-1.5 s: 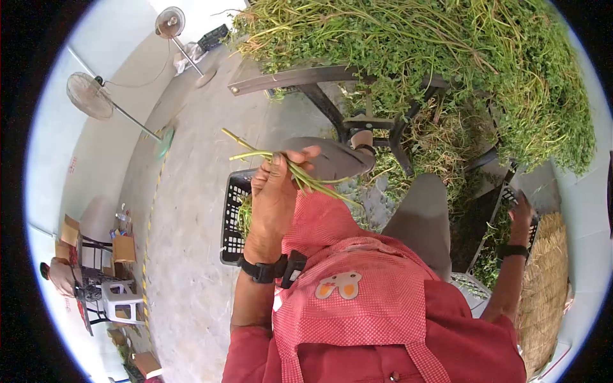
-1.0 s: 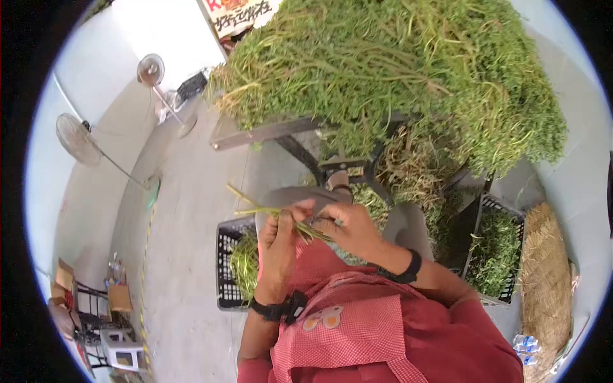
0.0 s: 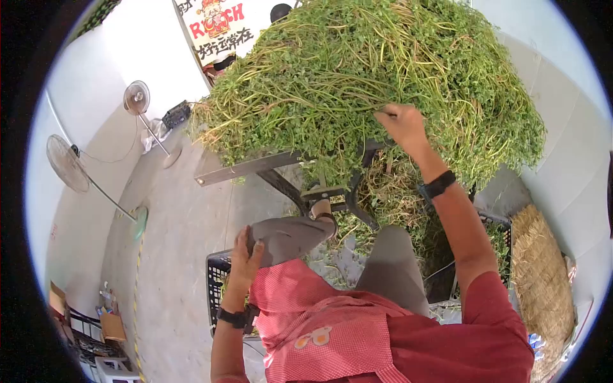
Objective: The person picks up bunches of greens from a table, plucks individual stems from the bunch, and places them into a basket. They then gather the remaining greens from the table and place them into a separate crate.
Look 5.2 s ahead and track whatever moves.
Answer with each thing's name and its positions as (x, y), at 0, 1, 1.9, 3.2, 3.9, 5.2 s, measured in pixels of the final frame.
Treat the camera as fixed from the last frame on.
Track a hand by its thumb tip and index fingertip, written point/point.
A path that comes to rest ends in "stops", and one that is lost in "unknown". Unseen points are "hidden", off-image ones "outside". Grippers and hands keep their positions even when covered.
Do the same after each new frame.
bunch of leafy greens with roots: (345, 98) (374, 101) (358, 124) (352, 248) (335, 243) (316, 249)
left hand: (258, 244)/(246, 229) (254, 248)/(242, 234) (255, 247)/(243, 233) (360, 247)/(366, 243) (330, 234)/(340, 236) (303, 232)/(314, 227)
right hand: (379, 114)/(382, 114) (414, 109)/(414, 107) (383, 134)/(370, 142) (373, 214)/(363, 199) (352, 209)/(345, 213) (431, 162)/(425, 158)

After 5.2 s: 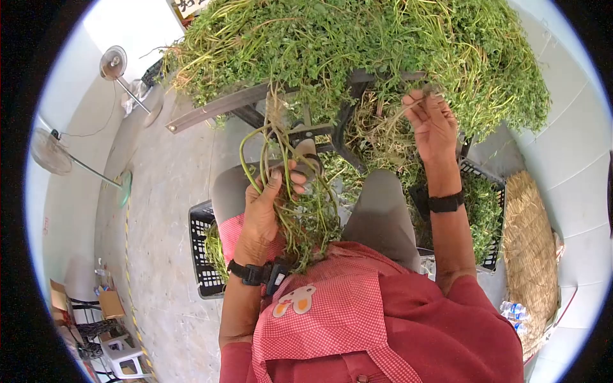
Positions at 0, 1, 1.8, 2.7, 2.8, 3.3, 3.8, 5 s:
bunch of leafy greens with roots: (295, 191) (303, 184) (416, 138) (392, 139) (389, 134) (356, 137) (376, 141) (366, 148)
left hand: (279, 172)/(292, 166) (284, 162)/(298, 152) (211, 153)/(221, 147) (294, 147)/(293, 142) (280, 145)/(281, 140) (252, 155)/(259, 157) (253, 154)/(260, 157) (258, 153)/(265, 157)
right hand: (434, 97)/(426, 92) (306, 145)/(304, 145) (467, 106)/(467, 101) (425, 111)/(425, 109) (421, 108)/(421, 105) (397, 99)/(396, 98) (416, 108)/(419, 105) (400, 119)/(401, 119)

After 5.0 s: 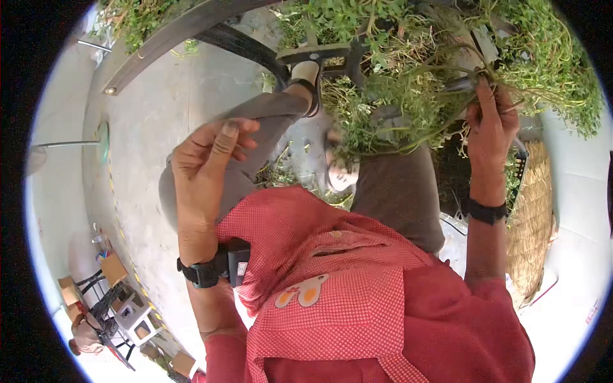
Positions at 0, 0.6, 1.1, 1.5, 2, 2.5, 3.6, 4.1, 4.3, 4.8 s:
bunch of leafy greens with roots: (417, 107) (408, 97) (397, 101) (431, 94) (342, 214) (307, 174) (343, 211) (349, 213) (334, 212) (350, 215)
left hand: (230, 124)/(246, 124) (235, 120)/(249, 124) (226, 124)/(239, 126) (226, 122)/(245, 116) (248, 218)/(268, 191) (359, 201)/(364, 190) (301, 209)/(321, 192) (313, 215)/(327, 214) (308, 184)/(308, 178) (317, 217)/(335, 219)
right hand: (481, 84)/(482, 84) (470, 75)/(472, 80) (468, 72)/(469, 74) (493, 72)/(485, 75) (373, 163)/(360, 169) (343, 128)/(330, 135) (394, 145)/(375, 158) (392, 154)/(381, 165) (342, 224)/(353, 214) (407, 151)/(392, 158)

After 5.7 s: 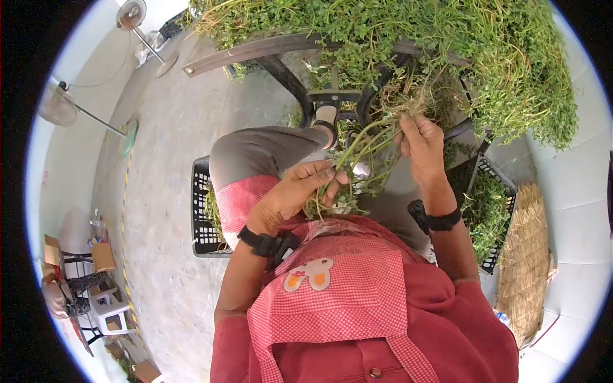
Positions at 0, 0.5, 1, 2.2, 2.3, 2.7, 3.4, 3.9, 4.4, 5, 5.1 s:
bunch of leafy greens with roots: (359, 163) (338, 178) (346, 172) (353, 161) (354, 160) (357, 157) (348, 155) (332, 170) (346, 164) (353, 180) (357, 183)
left hand: (333, 170)/(343, 182) (319, 164)/(322, 163) (327, 154)/(333, 158) (339, 172)/(343, 169) (334, 167)/(339, 166) (328, 173)/(333, 178) (316, 150)/(323, 152) (331, 164)/(334, 167) (288, 143)/(287, 161) (358, 159)/(361, 171) (359, 162)/(362, 175)
right hand: (403, 114)/(397, 129) (323, 208)/(331, 200) (387, 121)/(377, 129) (403, 115)/(394, 128) (405, 115)/(395, 127) (400, 117)/(390, 129) (386, 107)/(380, 123) (349, 148)/(351, 146) (415, 100)/(402, 103) (385, 128)/(387, 150) (378, 134)/(382, 153)

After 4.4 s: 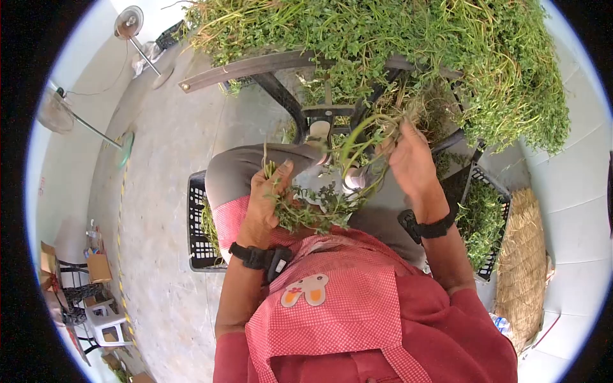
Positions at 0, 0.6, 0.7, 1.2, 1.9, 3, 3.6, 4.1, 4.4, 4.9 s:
bunch of leafy greens with roots: (340, 182) (348, 197) (351, 200) (337, 200) (339, 192) (340, 197) (334, 190) (335, 194) (327, 194) (339, 190)
left hand: (284, 162)/(283, 179) (352, 177)/(355, 188) (353, 179)/(356, 192) (328, 176)/(328, 180) (327, 172)/(334, 185) (345, 176)/(350, 173) (337, 177)/(341, 186) (340, 176)/(342, 182) (316, 169)/(320, 175) (339, 180)/(343, 186)
right hand: (407, 117)/(394, 121) (378, 146)/(380, 167) (371, 152)/(375, 170) (349, 169)/(344, 174) (427, 111)/(428, 140) (358, 146)/(343, 141) (339, 150)/(335, 161) (338, 151)/(335, 162) (333, 159)/(329, 165) (341, 149)/(336, 161)

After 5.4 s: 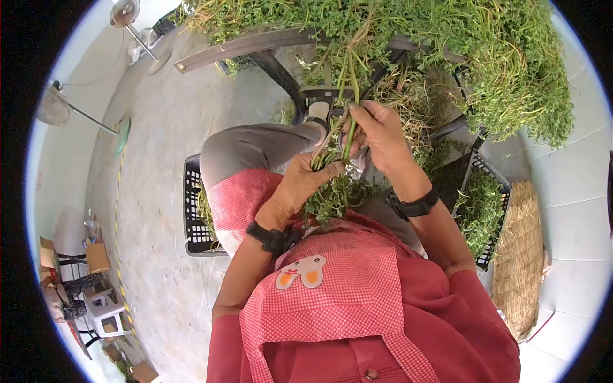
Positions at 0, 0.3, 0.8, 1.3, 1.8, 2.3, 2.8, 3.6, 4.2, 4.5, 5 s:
bunch of leafy greens with roots: (337, 163) (338, 164) (341, 162) (342, 154) (323, 164) (335, 176) (342, 186) (326, 198) (343, 194) (349, 199) (351, 211)
left hand: (342, 165)/(344, 164) (340, 166)/(339, 160) (345, 172)/(347, 162) (342, 167)/(339, 168) (315, 150)/(322, 152) (328, 159)/(335, 170) (338, 168)/(346, 175) (342, 175)/(341, 181) (340, 176)/(342, 179) (351, 180)/(356, 182) (368, 206)/(370, 210)
right hand: (353, 106)/(347, 114) (353, 108)/(347, 115) (363, 105)/(355, 111) (384, 76)/(368, 83) (317, 142)/(323, 136) (383, 109)/(375, 106) (396, 133)/(392, 128) (337, 206)/(338, 198) (364, 163)/(358, 158) (400, 136)/(393, 138) (397, 129)/(394, 123)

